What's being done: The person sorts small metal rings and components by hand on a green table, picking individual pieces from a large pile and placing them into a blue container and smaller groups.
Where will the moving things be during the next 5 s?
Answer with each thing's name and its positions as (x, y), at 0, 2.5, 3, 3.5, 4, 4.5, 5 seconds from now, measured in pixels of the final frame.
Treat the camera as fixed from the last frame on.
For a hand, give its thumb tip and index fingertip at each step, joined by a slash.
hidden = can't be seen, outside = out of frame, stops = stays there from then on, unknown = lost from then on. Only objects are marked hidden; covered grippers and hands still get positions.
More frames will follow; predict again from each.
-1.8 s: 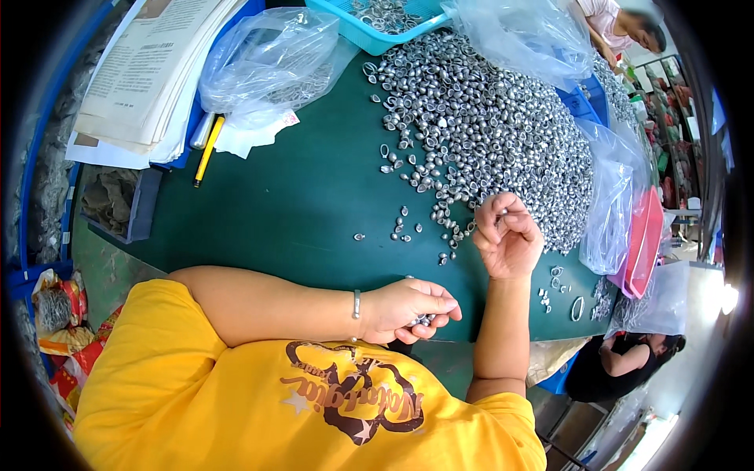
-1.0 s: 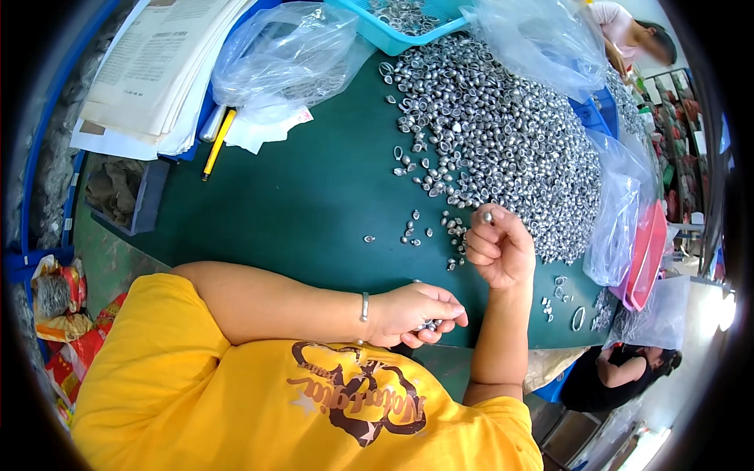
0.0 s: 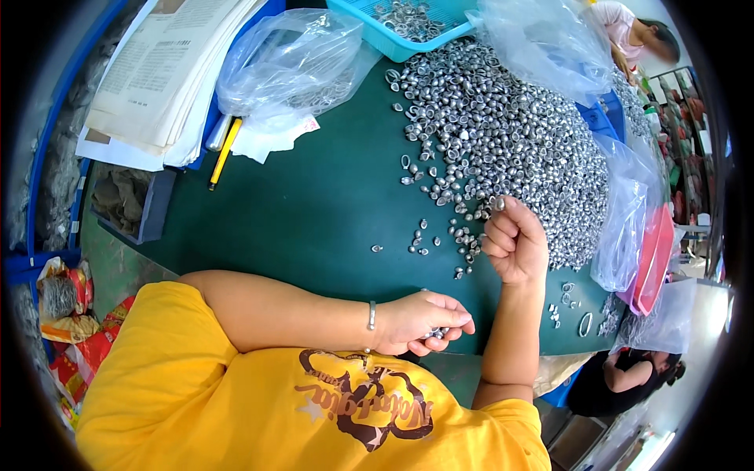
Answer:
handful of small silver metal caps: (436, 333) (430, 328) (431, 327) (431, 329) (439, 290) stops
small bunch of silver metal caps: hidden hidden (493, 259) (520, 275) (502, 279) (498, 284) (501, 273)
small silver metal cap: hidden hidden hidden (501, 260) (477, 263) (472, 268) (494, 271)
left hand: (467, 317)/(465, 332) (462, 310)/(462, 326) (463, 311)/(464, 325) (463, 312)/(464, 326) (460, 257)/(465, 276) (462, 266)/(465, 272) (459, 263)/(463, 273)
right hand: (511, 200)/(504, 207) (484, 244)/(490, 241) (480, 249)/(483, 242) (500, 260)/(506, 254) (478, 262)/(484, 257) (473, 267)/(480, 262) (485, 269)/(497, 265)

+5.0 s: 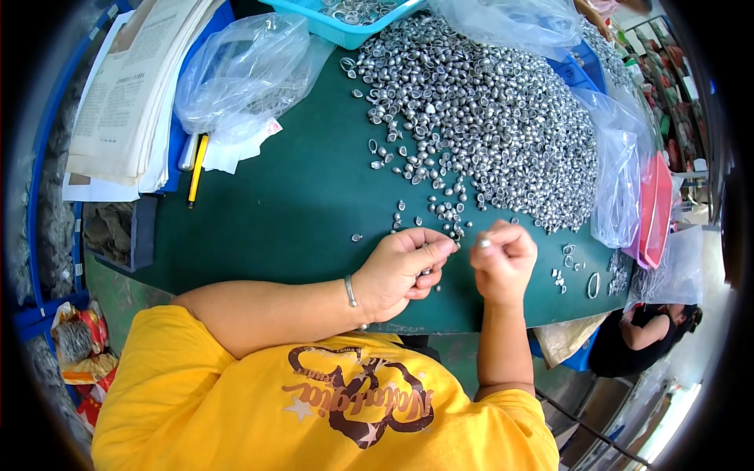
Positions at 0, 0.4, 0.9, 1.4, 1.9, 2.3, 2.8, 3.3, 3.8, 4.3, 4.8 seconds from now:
handful of small silver metal caps: (425, 271) (420, 270) (418, 271) (420, 273) (427, 292) (427, 292) (428, 291) (428, 291) (427, 300) stops
small bunch of silver metal caps: (492, 245) (493, 236) (494, 225) (468, 226) (470, 229) hidden hidden hidden hidden hidden (484, 230)
left hand: (445, 241)/(451, 250) (438, 236)/(445, 251) (437, 237)/(444, 252) (439, 238)/(445, 255) (455, 263)/(456, 282) unknown
right hand: (474, 243)/(486, 238) (468, 210)/(472, 211) (476, 208)/(477, 202) (454, 218)/(456, 212) (447, 218)/(448, 213) (504, 219)/(495, 212) (437, 206)/(445, 199) (473, 217)/(469, 199) (447, 235)/(450, 225) (442, 241)/(444, 230) (452, 230)/(449, 224)

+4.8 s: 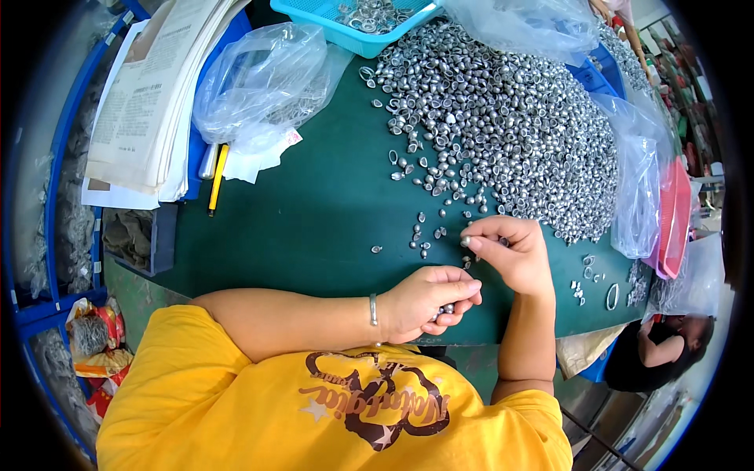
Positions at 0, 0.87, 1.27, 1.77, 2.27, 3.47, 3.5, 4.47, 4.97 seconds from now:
small bunch of silver metal caps: (503, 241) hidden hidden (528, 224) hidden (525, 225) (526, 226) (527, 223) hidden
right hand: (471, 241)/(468, 235) (481, 205)/(480, 198) (473, 211)/(472, 202) (534, 199)/(517, 203) (483, 207)/(487, 199) (494, 219)/(497, 210) (495, 222)/(499, 212) (502, 213)/(504, 210) (539, 200)/(530, 205)

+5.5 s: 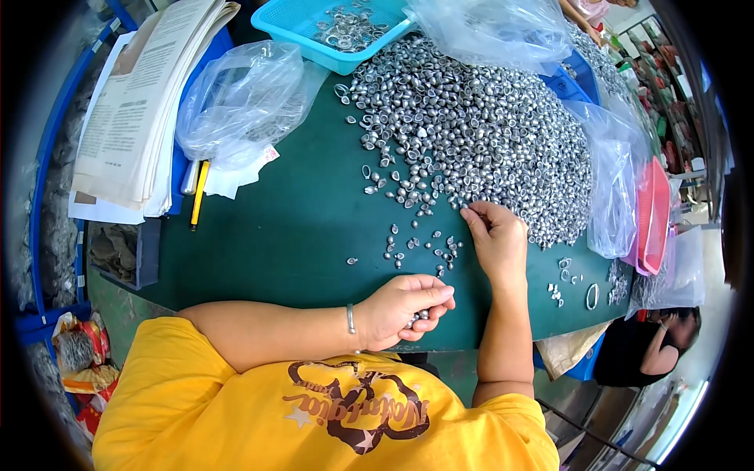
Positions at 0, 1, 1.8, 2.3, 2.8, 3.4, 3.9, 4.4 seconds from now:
small bunch of silver metal caps: hidden (520, 227) (514, 232) (508, 227) (515, 227) (520, 222) (475, 214) (474, 221)
right hand: (470, 213)/(476, 207) (517, 200)/(504, 203) (512, 197)/(508, 207) (490, 218)/(492, 218) (489, 221)/(488, 215) (529, 209)/(517, 205) (453, 201)/(456, 196) (457, 214)/(460, 208)

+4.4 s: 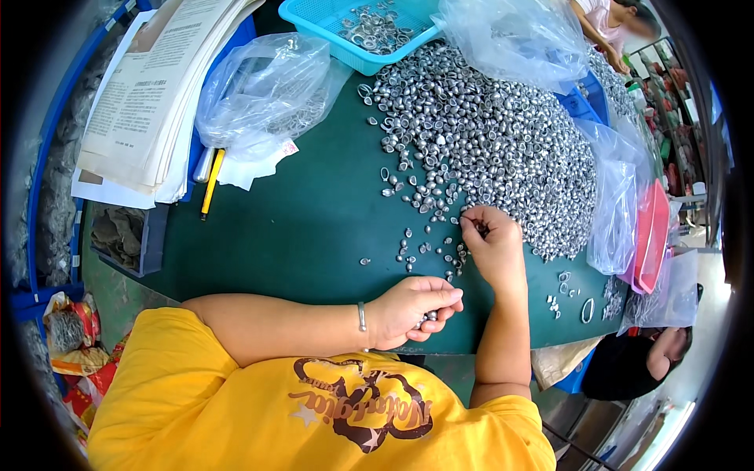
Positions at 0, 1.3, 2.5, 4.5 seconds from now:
small bunch of silver metal caps: (482, 230) (495, 245) (463, 217) (512, 213)
right hand: (467, 222)/(470, 215) (491, 220)/(480, 224) (449, 208)/(453, 199) (526, 180)/(516, 193)

